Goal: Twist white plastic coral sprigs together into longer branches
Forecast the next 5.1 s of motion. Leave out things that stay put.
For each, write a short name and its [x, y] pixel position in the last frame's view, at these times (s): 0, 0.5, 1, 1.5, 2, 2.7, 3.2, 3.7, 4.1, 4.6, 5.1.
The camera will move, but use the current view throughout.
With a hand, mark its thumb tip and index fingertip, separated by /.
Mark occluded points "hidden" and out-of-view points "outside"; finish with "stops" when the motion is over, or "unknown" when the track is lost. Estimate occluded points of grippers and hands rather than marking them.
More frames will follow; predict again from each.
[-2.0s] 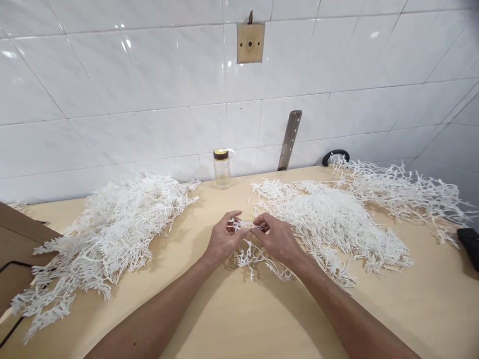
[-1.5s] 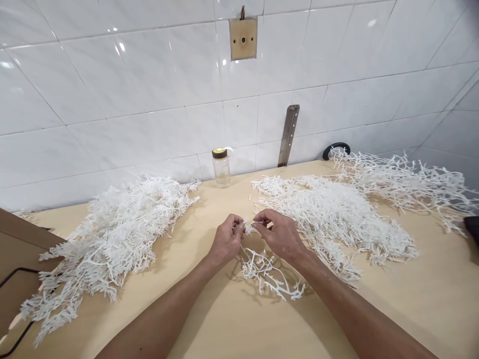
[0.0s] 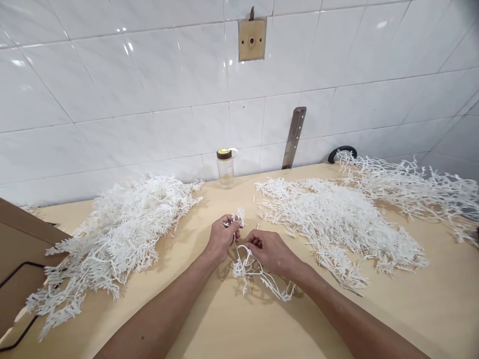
white plastic coral sprig: [249, 263] [244, 262] [246, 262] [254, 270] [253, 269] [254, 269] [254, 271] [255, 272] [258, 276] [260, 271] [260, 271]
left hand: [244, 221]/[239, 224] [243, 221]/[240, 230] [246, 224]/[244, 232] [251, 231]/[250, 236] [249, 229]/[248, 235] [249, 229]/[250, 234] [252, 229]/[251, 238] [250, 233]/[250, 243] [256, 237]/[253, 247] [252, 230]/[253, 238] [250, 229]/[249, 239]
right hand: [248, 245]/[248, 251] [252, 241]/[250, 248] [261, 218]/[261, 224] [258, 223]/[257, 230] [256, 228]/[254, 232] [256, 230]/[254, 233] [257, 230]/[257, 234] [260, 228]/[258, 233] [269, 222]/[267, 226] [259, 223]/[257, 228] [258, 231]/[256, 235]

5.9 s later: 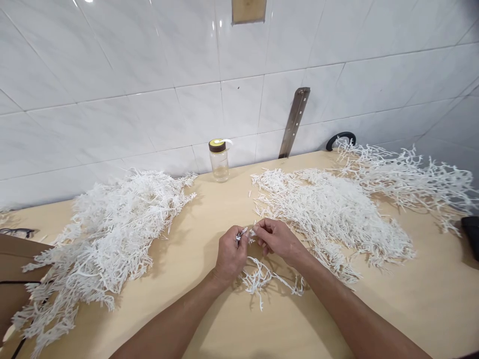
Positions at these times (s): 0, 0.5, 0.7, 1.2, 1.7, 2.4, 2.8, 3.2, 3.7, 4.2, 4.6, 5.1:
white plastic coral sprig: [259, 273] [257, 272] [257, 271] [257, 271] [258, 272] [260, 273] [257, 272] [262, 274] [262, 272] [257, 270] [258, 266] [255, 264]
right hand: [253, 227]/[256, 235] [255, 230]/[253, 233] [255, 231]/[252, 233] [254, 229]/[254, 235] [253, 232]/[253, 237] [258, 232]/[255, 235] [255, 232]/[255, 237] [281, 211]/[279, 210] [253, 232]/[255, 240] [259, 230]/[259, 236] [285, 210]/[281, 205] [249, 234]/[252, 240]

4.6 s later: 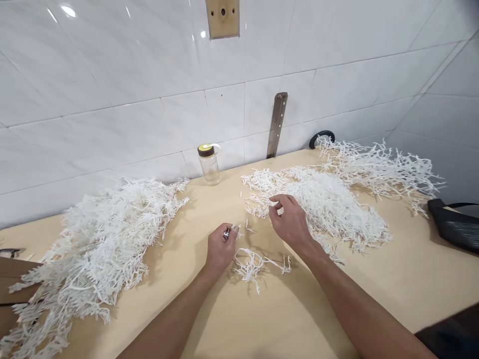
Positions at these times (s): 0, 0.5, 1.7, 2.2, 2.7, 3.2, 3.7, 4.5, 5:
right hand: [273, 208]/[269, 203] [241, 233]/[244, 239] [245, 233]/[248, 240] [246, 236]/[247, 238] [247, 234]/[246, 242] [249, 234]/[247, 241] [249, 236]/[247, 243] [248, 236]/[247, 244] [264, 216]/[260, 217]

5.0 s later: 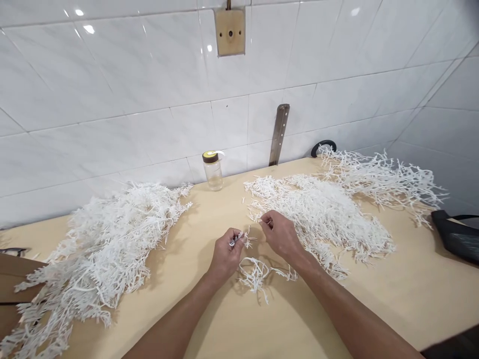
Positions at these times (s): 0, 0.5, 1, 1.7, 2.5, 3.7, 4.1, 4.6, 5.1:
left hand: [244, 237]/[242, 242] [239, 233]/[238, 238] [240, 233]/[238, 239] [241, 234]/[237, 245] [240, 231]/[239, 241] [242, 239]/[241, 247] [235, 227]/[238, 239] [235, 228]/[239, 239] [239, 229]/[239, 240]
right hand: [266, 222]/[263, 223] [244, 243]/[244, 245] [243, 243]/[242, 244] [249, 237]/[249, 243] [272, 215]/[271, 216] [254, 232]/[256, 240] [280, 211]/[279, 207] [272, 214]/[270, 213] [254, 235]/[247, 237]

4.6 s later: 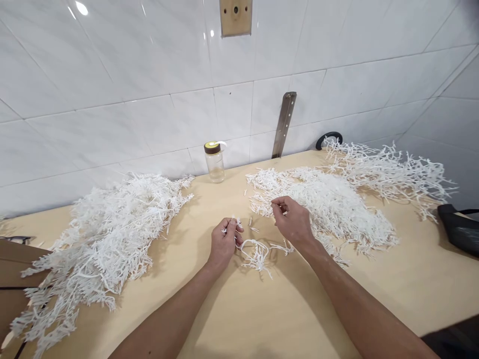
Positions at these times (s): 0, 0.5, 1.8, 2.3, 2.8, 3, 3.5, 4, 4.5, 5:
white plastic coral sprig: [256, 254] [254, 257] [242, 257] [229, 260] hidden hidden hidden hidden hidden hidden
leafy white plastic coral sprig: hidden hidden hidden hidden hidden hidden hidden hidden [198, 203] [211, 237]
left hand: [237, 219]/[241, 230] [241, 220]/[241, 231] [240, 220]/[239, 223] [214, 202]/[224, 208] [224, 206]/[229, 211] [234, 214]/[233, 215] [210, 214]/[211, 206] [183, 217]/[188, 215] [202, 202]/[207, 202] [255, 240]/[260, 241]
right hand: [275, 206]/[273, 205] [256, 227]/[249, 229] [243, 247]/[243, 251] [241, 260]/[238, 255] [333, 179]/[333, 175] [278, 198]/[276, 195] [251, 225]/[247, 223] [249, 227]/[246, 226] [249, 227]/[245, 226] [250, 243]/[238, 237]

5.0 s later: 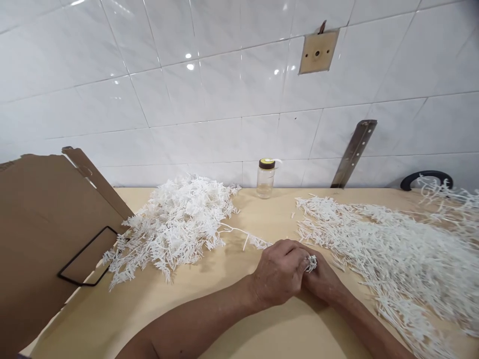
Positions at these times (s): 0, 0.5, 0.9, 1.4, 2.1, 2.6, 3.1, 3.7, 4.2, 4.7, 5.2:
leafy white plastic coral sprig: [254, 241] [273, 244] [265, 228] [272, 241] [258, 231] [276, 240] [273, 253] [278, 249] [301, 271] [273, 269] [276, 269]
left hand: [304, 261]/[310, 265] [266, 223]/[269, 220] [240, 208]/[244, 215] [268, 228]/[265, 231] [254, 220]/[251, 222] [270, 224]/[264, 223] [273, 226]/[271, 232] [293, 245]/[296, 244] [287, 253]/[293, 257] [257, 245]/[267, 252] [280, 246]/[284, 248]
right hand: [295, 265]/[282, 254] [292, 242]/[287, 254] [297, 238]/[292, 247] [295, 240]/[289, 245] [284, 252]/[278, 244] [315, 231]/[307, 227] [291, 265]/[285, 264] [312, 231]/[303, 237] [316, 231]/[299, 239] [294, 258]/[290, 253] [292, 265]/[292, 249]

